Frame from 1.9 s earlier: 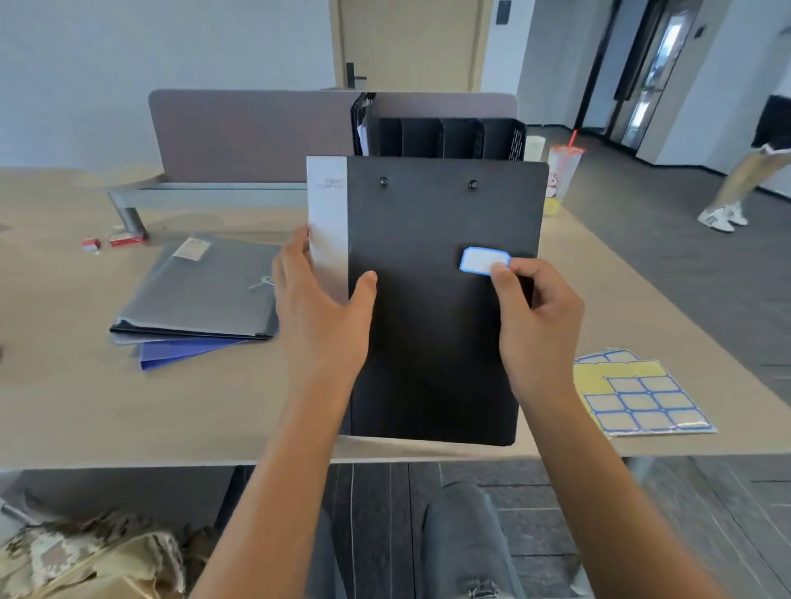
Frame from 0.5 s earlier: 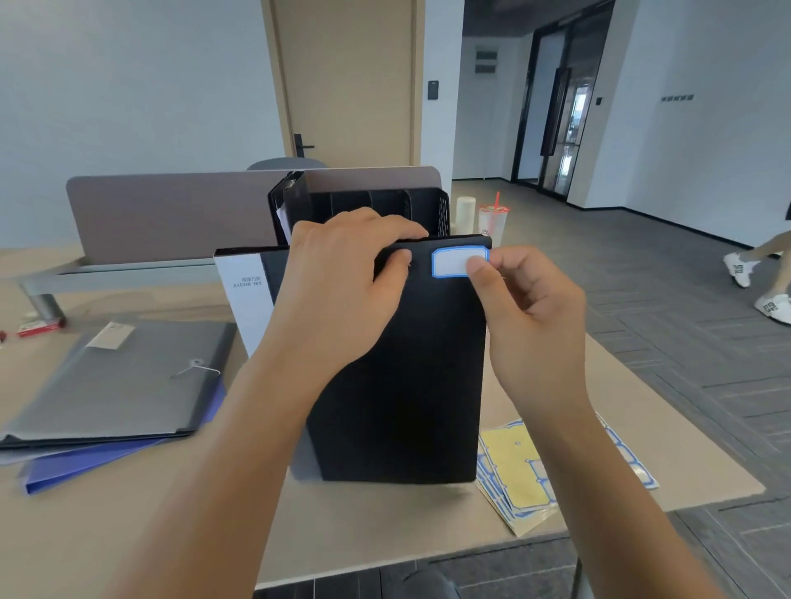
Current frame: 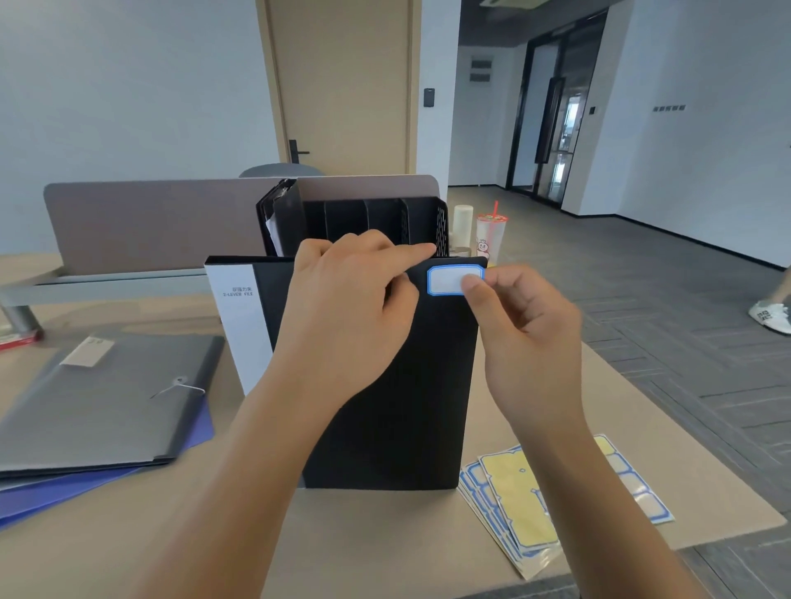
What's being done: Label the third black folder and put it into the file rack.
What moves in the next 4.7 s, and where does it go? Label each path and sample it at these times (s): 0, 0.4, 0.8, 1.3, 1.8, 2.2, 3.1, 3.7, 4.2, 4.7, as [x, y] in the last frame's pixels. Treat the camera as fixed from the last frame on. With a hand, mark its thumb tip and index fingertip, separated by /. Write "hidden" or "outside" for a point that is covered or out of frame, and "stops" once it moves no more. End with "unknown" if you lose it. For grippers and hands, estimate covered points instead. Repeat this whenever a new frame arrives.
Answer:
left hand: [398, 267]/[429, 238] [435, 266]/[432, 238] stops
right hand: [473, 278]/[466, 290] [476, 278]/[465, 282] [475, 276]/[466, 281] [475, 276]/[465, 279] [474, 277]/[466, 282] [476, 277]/[466, 285] [476, 276]/[468, 282] [476, 277]/[476, 285] [474, 275]/[492, 267] [489, 283]/[495, 262]

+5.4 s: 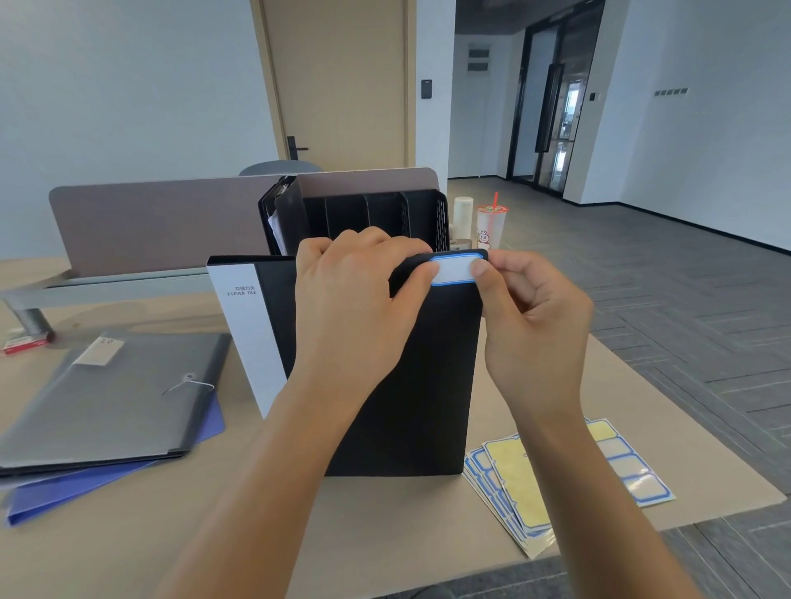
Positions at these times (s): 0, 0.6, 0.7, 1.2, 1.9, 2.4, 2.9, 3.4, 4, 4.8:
black folder with white spine strip: [362, 361] [363, 362] [363, 363] [362, 367] [359, 374] [367, 360] [395, 287] [350, 226] [302, 237] [286, 234]
blue-bordered white label: [457, 268] [456, 269] [456, 269] [454, 270] [459, 269] [465, 258] [473, 177] [404, 97] [320, 137] [273, 147]
left hand: [431, 255]/[428, 240] [429, 261]/[426, 238] [431, 262]/[426, 238] [420, 277]/[419, 234] [293, 346]/[239, 297] [309, 372]/[279, 345] [323, 307]/[294, 275] [308, 343]/[299, 318] [315, 368]/[307, 323] [315, 372]/[306, 325]
right hand: [485, 262]/[483, 255] [484, 274]/[483, 263] [478, 275]/[480, 266] [461, 310]/[470, 288] [442, 353]/[438, 331] [430, 388]/[432, 366] [432, 317]/[431, 305] [388, 258]/[394, 245] [332, 254]/[338, 244] [301, 255]/[304, 243]

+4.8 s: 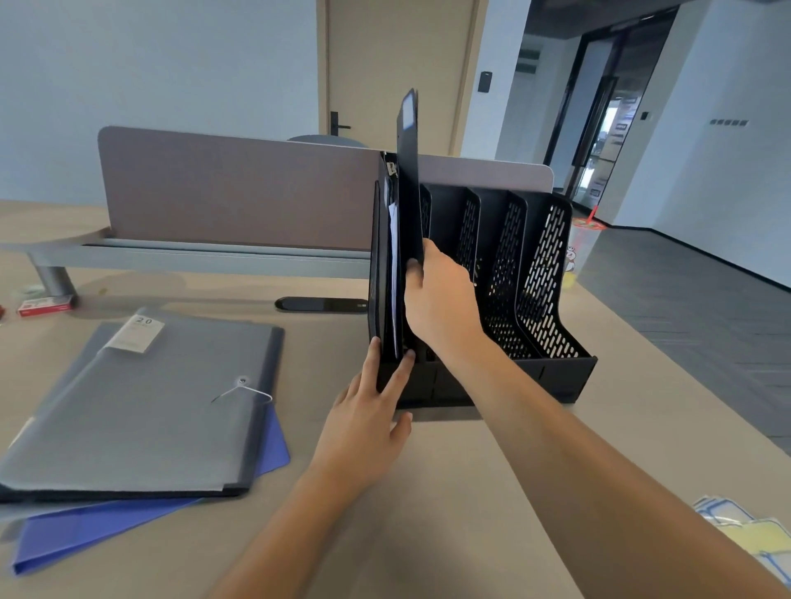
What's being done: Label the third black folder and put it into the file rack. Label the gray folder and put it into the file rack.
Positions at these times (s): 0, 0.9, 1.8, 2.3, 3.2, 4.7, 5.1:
black folder with white spine strip: [409, 228] [408, 253] [399, 257] [400, 259] [413, 268] stops
gray translucent folder: [148, 403] [148, 403] [148, 403] [148, 403] [148, 403] [224, 558] outside
left hand: [409, 404]/[408, 345] [408, 411]/[415, 351] [408, 412]/[414, 352] [408, 412]/[413, 352] [359, 454]/[363, 394] outside/[186, 544] outside
right hand: [416, 256]/[414, 240] [408, 303]/[403, 288] [393, 309]/[412, 246] [418, 309]/[418, 248] [400, 358]/[407, 311] outside outside

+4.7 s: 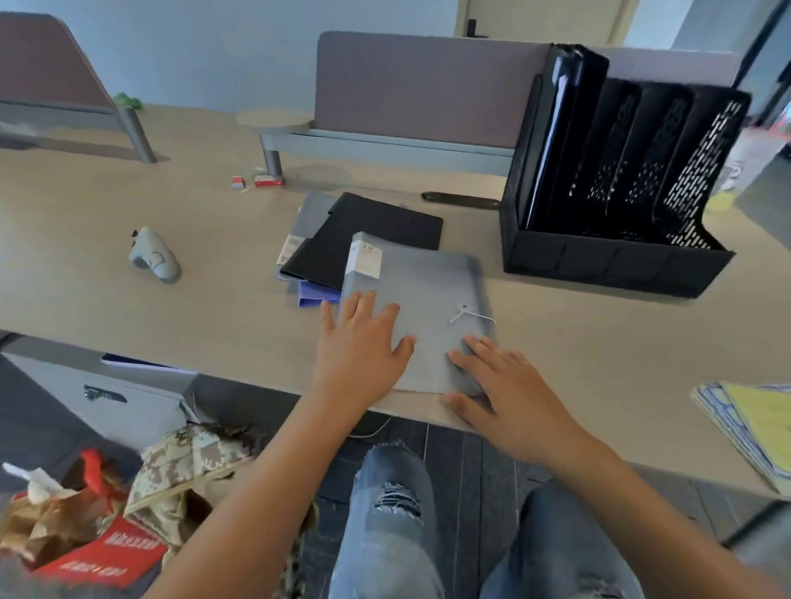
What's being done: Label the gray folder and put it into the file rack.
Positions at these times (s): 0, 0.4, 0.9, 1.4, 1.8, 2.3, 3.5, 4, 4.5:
gray translucent folder: [414, 315] [503, 387] [563, 398] stops
yellow sheet of labels: [766, 430] [766, 430] [766, 430] [766, 430] outside outside outside outside outside
left hand: [410, 330]/[395, 300] [507, 409]/[486, 366] [617, 413]/[578, 380] outside/[767, 393] outside/[759, 390] outside outside outside outside
right hand: [449, 391]/[450, 348] [574, 498]/[545, 432] [733, 501]/[707, 448] outside outside outside outside outside outside

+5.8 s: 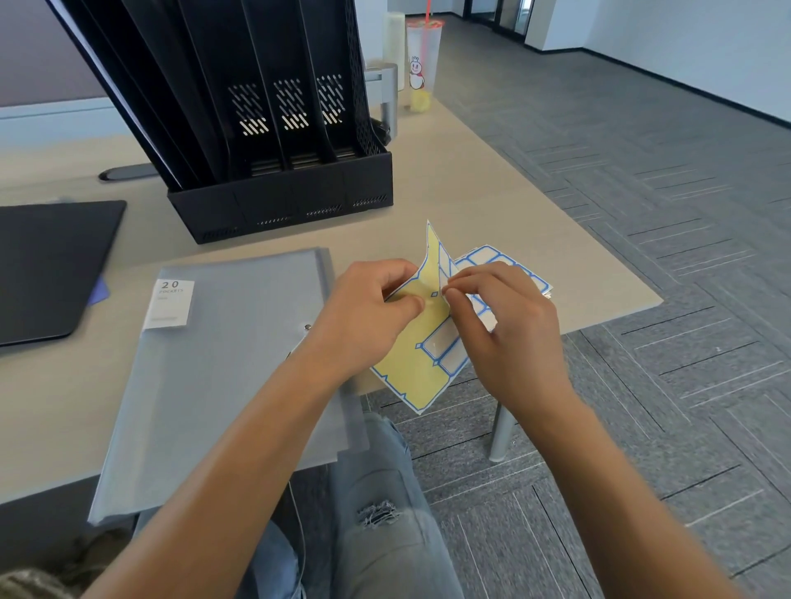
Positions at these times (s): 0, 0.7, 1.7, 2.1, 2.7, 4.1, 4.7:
gray translucent folder: [231, 373] [231, 373] [231, 373] [231, 373] [231, 373] [243, 343] [168, 230]
yellow sheet of labels: [430, 324] [431, 315] [503, 318] stops
blue-bordered white label: [447, 284] [460, 278] [500, 269] [409, 256] [286, 305] [287, 270] [226, 90]
left hand: [416, 301]/[434, 298] [413, 297]/[432, 286] [486, 289]/[505, 272] [408, 293]/[403, 271] [260, 317]/[264, 313] [125, 287]/[84, 237] outside
right hand: [457, 289]/[453, 292] [463, 291]/[462, 294] [512, 269]/[506, 272] [434, 286]/[403, 275] [305, 300]/[306, 300] [300, 263]/[299, 264] [250, 89]/[252, 101]

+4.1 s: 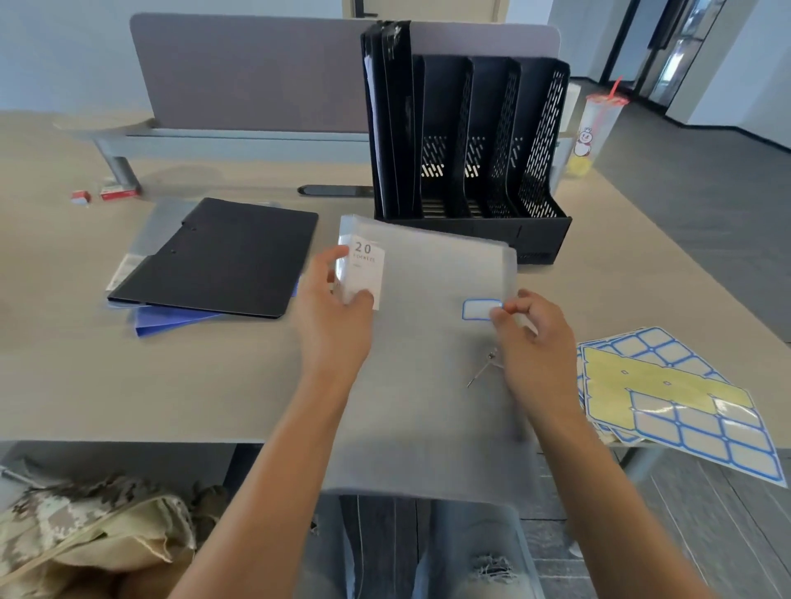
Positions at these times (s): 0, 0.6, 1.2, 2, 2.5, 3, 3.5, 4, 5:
gray translucent folder: [426, 364] [456, 268] [477, 263] [480, 258] [479, 257] stops
blue-bordered white label: [482, 310] [548, 170] [611, 176] [617, 145] [622, 139] [623, 139] [632, 137] [627, 139] [624, 137]
left hand: [360, 295]/[348, 251] [373, 196]/[295, 105] [551, 117]/[579, 103] [557, 122]/[623, 88] [613, 124]/[612, 90] [610, 119]/[614, 89] [611, 120]/[610, 90] [610, 117]/[614, 90] [602, 113]/[617, 98]
right hand: [499, 307]/[498, 308] [572, 174]/[573, 184] [641, 178]/[634, 192] [654, 153]/[646, 161] [650, 144]/[642, 155] [650, 142]/[642, 152] [666, 138]/[647, 156] [655, 140]/[643, 151] [648, 139]/[640, 148]

